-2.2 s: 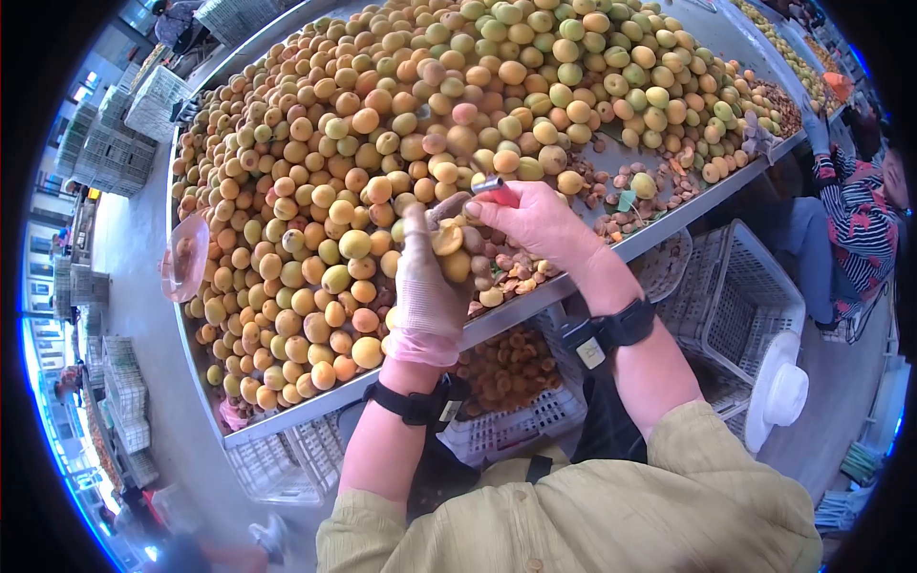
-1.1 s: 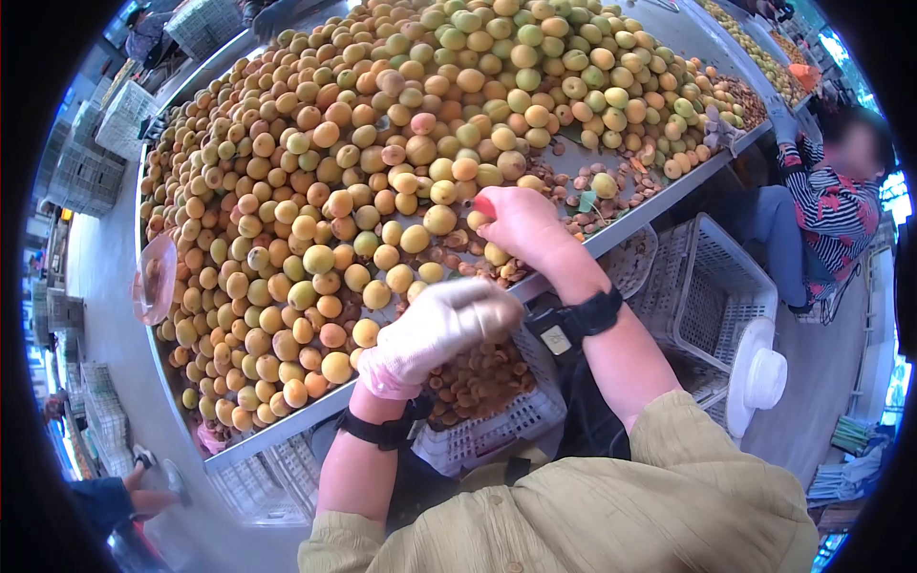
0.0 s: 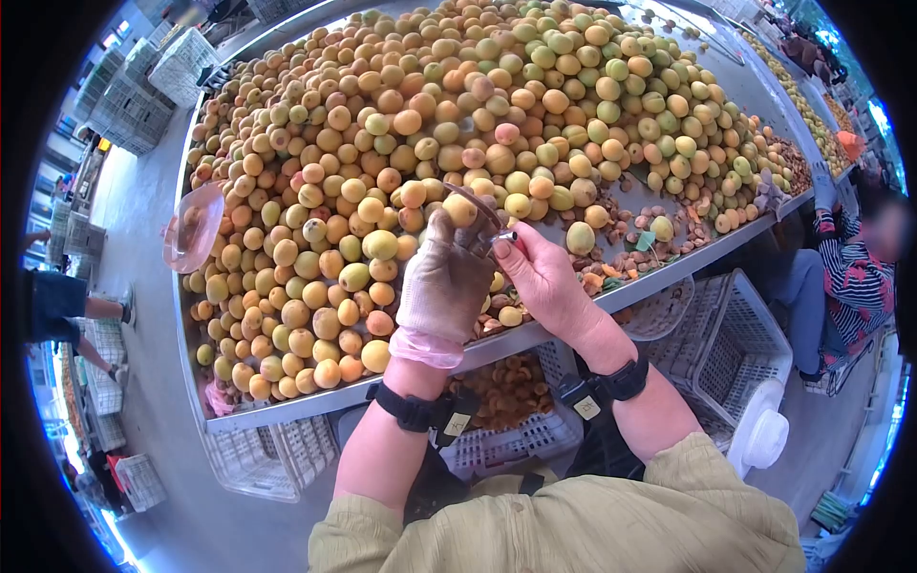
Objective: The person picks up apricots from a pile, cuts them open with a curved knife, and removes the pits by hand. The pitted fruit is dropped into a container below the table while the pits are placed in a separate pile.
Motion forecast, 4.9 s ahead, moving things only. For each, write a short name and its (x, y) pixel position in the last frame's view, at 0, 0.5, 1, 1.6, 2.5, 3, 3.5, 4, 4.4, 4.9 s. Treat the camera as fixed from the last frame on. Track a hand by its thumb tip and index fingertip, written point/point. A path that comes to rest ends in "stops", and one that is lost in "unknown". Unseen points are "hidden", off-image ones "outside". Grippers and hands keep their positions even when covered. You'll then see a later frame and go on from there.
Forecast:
curved knife with red handle: (502, 233) (537, 217) (511, 233) (495, 240) (494, 253) (503, 247) (498, 248) (508, 252) (507, 259) (501, 262)
yellow apricot: (460, 209) (496, 218) (460, 207) (459, 218) (491, 226) (481, 226) (485, 229) (508, 235) (497, 221) (446, 243)
left hand: (435, 216)/(466, 194) (484, 226)/(488, 192) (448, 217)/(463, 198) (450, 221)/(468, 206) (445, 226)/(467, 205) (442, 220)/(474, 209) (452, 224)/(471, 216) (491, 238)/(474, 221) (472, 229)/(469, 208) (459, 254)/(444, 224)
right hand: (496, 245)/(502, 254) (505, 240)/(516, 217) (501, 246)/(506, 250) (486, 253)/(497, 253) (487, 264)/(499, 267) (499, 266)/(501, 273) (501, 273)/(506, 279) (513, 275)/(520, 280) (500, 272)/(510, 275) (494, 280)/(513, 288)

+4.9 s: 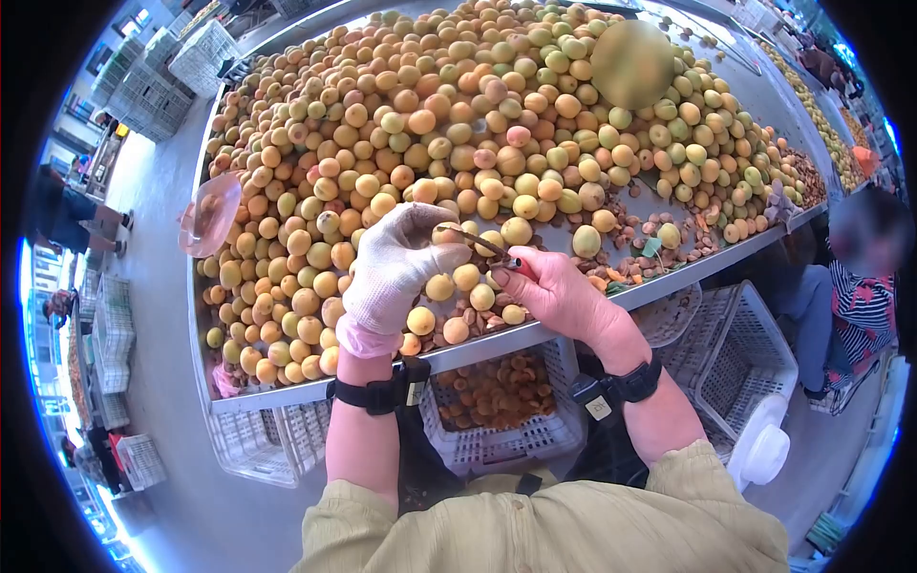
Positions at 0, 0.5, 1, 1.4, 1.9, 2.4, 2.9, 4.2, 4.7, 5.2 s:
curved knife with red handle: (504, 259) (506, 251) (520, 227) (522, 209) (528, 217) (511, 226) (506, 227) (494, 222) (503, 225) (592, 187)
yellow apricot: (449, 238) (465, 217) (482, 229) (496, 239) (511, 252) hidden hidden hidden hidden (513, 255)
left hand: (462, 249)/(451, 220) (449, 209)/(464, 195) (480, 226)/(502, 223) (526, 244)/(511, 235) (528, 266)/(515, 251) (488, 218)/(504, 233) (493, 225)/(483, 260) (451, 214)/(479, 212) (490, 228)/(507, 243) (509, 226)/(528, 230)
right hand: (495, 277)/(515, 285) (485, 266)/(496, 273) (501, 242)/(516, 227) (515, 222)/(507, 231) (525, 225)/(506, 238) (507, 233)/(509, 247) (501, 229)/(473, 264) (487, 243)/(499, 221) (510, 251)/(518, 232) (579, 192)/(578, 199)

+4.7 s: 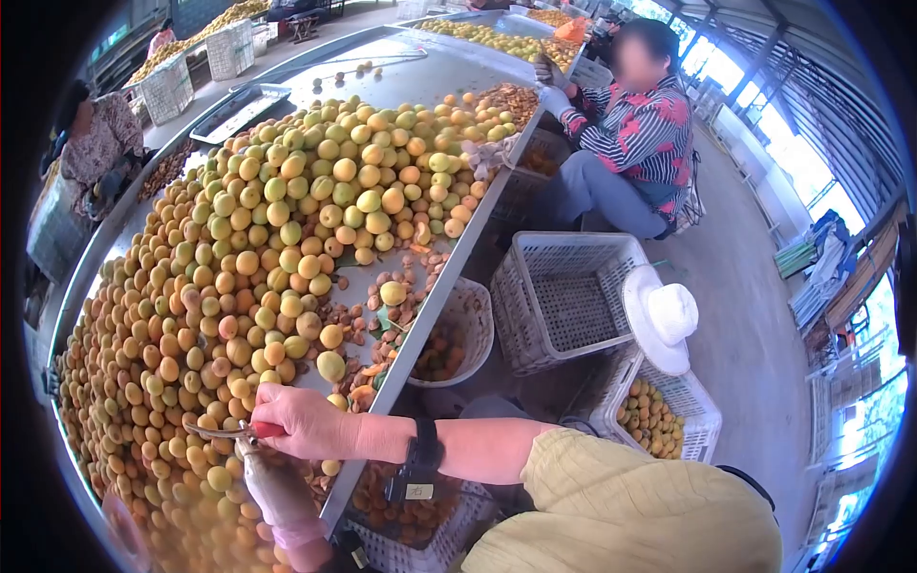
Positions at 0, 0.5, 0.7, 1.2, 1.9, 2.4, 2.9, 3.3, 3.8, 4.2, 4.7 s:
curved knife with red handle: (245, 431) (271, 349) (303, 314) (289, 338) (300, 333) (301, 337) (315, 312) (299, 338) (300, 330) (286, 330) (318, 371)
yellow apricot: hidden (274, 441) (284, 435) (295, 435) (296, 436) (300, 428) (304, 439) (280, 451) (296, 451) hidden hidden
left hand: (245, 436)/(268, 432) (252, 425)/(269, 412) (258, 426)/(273, 409) (267, 421)/(295, 417) (277, 420)/(294, 428) (281, 419)/(303, 423) (289, 425)/(307, 417) (248, 429)/(284, 440) (289, 445)/(300, 428) (330, 506)/(343, 474) (298, 485)/(308, 447)
right hand: (265, 443)/(259, 426) (261, 367)/(272, 365) (284, 327)/(294, 351) (264, 337)/(285, 377) (285, 325)/(296, 367) (288, 326)/(297, 365) (294, 312)/(301, 334) (274, 338)/(283, 350) (276, 337)/(283, 345) (278, 336)/(283, 351) (310, 399)/(308, 404)

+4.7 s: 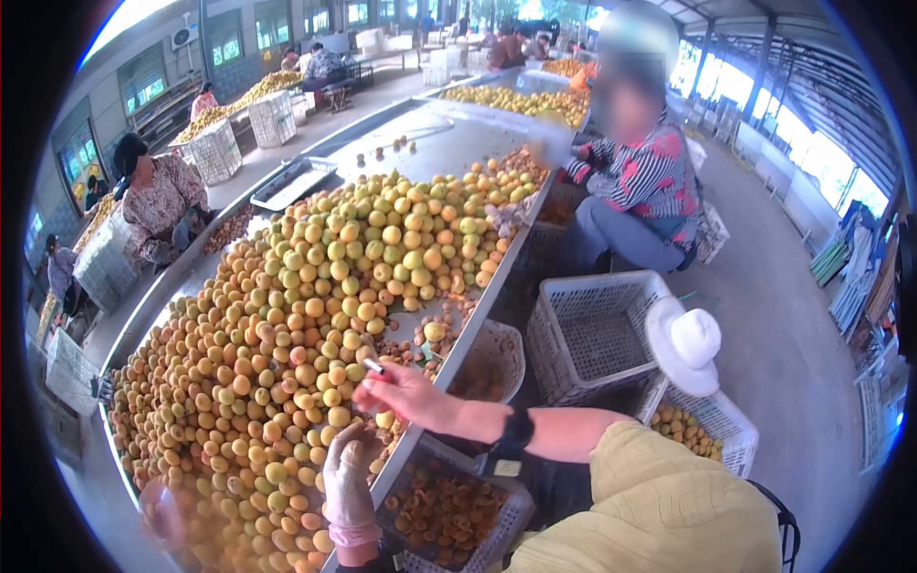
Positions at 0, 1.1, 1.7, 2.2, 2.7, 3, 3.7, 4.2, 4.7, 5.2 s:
curved knife with red handle: (374, 368) (540, 496) (364, 361) (422, 310) (358, 388) (435, 340) (535, 355) (308, 414) (347, 408) (348, 409)
yellow-green apricot: (434, 331) (434, 331) (434, 331) (421, 321) (343, 419) (320, 420) (322, 423) (293, 420) (301, 419) (302, 422)
left hand: (350, 447)/(360, 428) (325, 468)/(335, 456) (284, 440)/(294, 430) (303, 432)/(313, 422) (350, 425)/(329, 402) (331, 428)/(313, 406) (329, 434)/(308, 407) (296, 427)/(285, 407) (305, 424)/(293, 407) (309, 425)/(294, 409)
right hand: (367, 386)/(365, 392) (540, 507)/(554, 498) (366, 370)/(368, 362) (416, 326)/(414, 312) (355, 406)/(352, 397) (427, 352)/(443, 339) (525, 366)/(534, 358) (309, 418)/(314, 434) (336, 421)/(354, 418) (337, 423)/(358, 420)

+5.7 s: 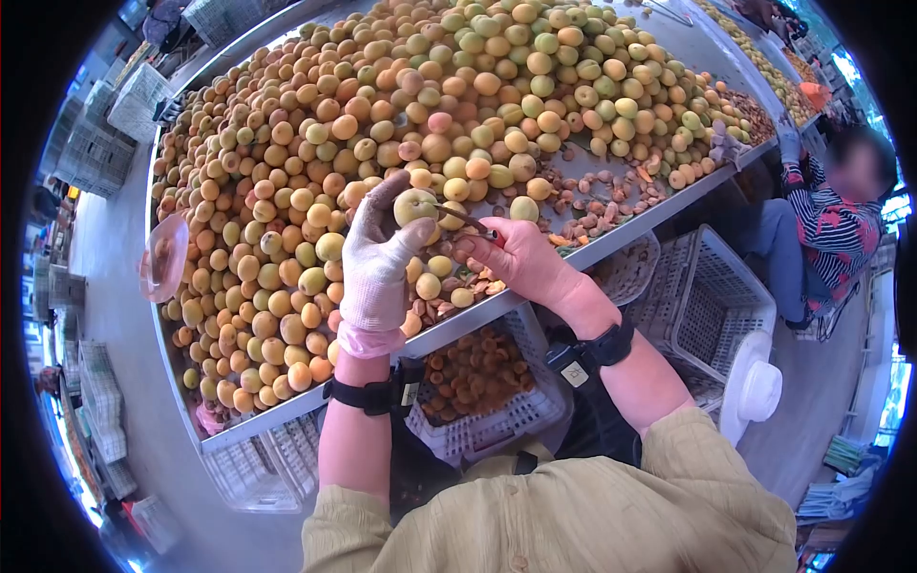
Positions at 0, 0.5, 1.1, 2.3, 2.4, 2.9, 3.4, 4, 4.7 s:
curved knife with red handle: (481, 229) (468, 236) (467, 233) (465, 237) (465, 237) (449, 248) (501, 205) (462, 221) (461, 232)
yellow-green apricot: (415, 209) (423, 210) (418, 210) (432, 213) (430, 213) (392, 206) (492, 221) (467, 239) hidden
left hand: (427, 220)/(409, 180) (418, 211)/(428, 189) (419, 209)/(425, 188) (433, 216)/(438, 197) (436, 214)/(433, 197) (365, 208)/(408, 195) (473, 227)/(468, 215) (437, 218)/(448, 229) (454, 228)/(450, 254)
right hand: (461, 248)/(473, 248) (444, 246)/(465, 260) (448, 245)/(459, 257) (447, 251)/(454, 252) (446, 253)/(454, 256) (439, 264)/(453, 264) (485, 206)/(482, 225) (447, 224)/(437, 224) (453, 220)/(435, 271)

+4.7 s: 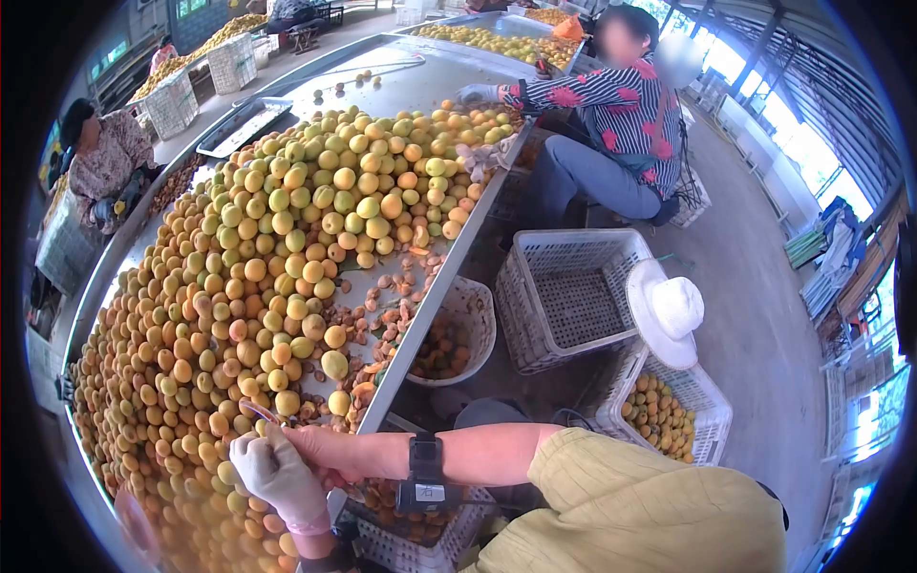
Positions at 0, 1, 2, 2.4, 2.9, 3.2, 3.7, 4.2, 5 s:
curved knife with red handle: (282, 424) (283, 425) (291, 403) (278, 421) (268, 405) (294, 337) (294, 351) stops
yellow-green apricot: hidden hidden hidden (266, 433) (264, 452) (283, 446) (308, 439) (310, 439) (314, 452)
left hand: (268, 431)/(277, 451) (278, 438)/(283, 453) (285, 420)/(272, 416) (247, 438)/(272, 413) (227, 451)/(244, 429) (249, 430)/(270, 418) (277, 418)/(309, 422) stops
right hand: (269, 421)/(287, 461) (274, 431)/(281, 464) (277, 418)/(286, 412) (281, 445)/(274, 419) (256, 420)/(265, 419) (276, 334)/(295, 367) (271, 341)/(293, 381) (263, 344)/(287, 381) (279, 321)/(296, 361)

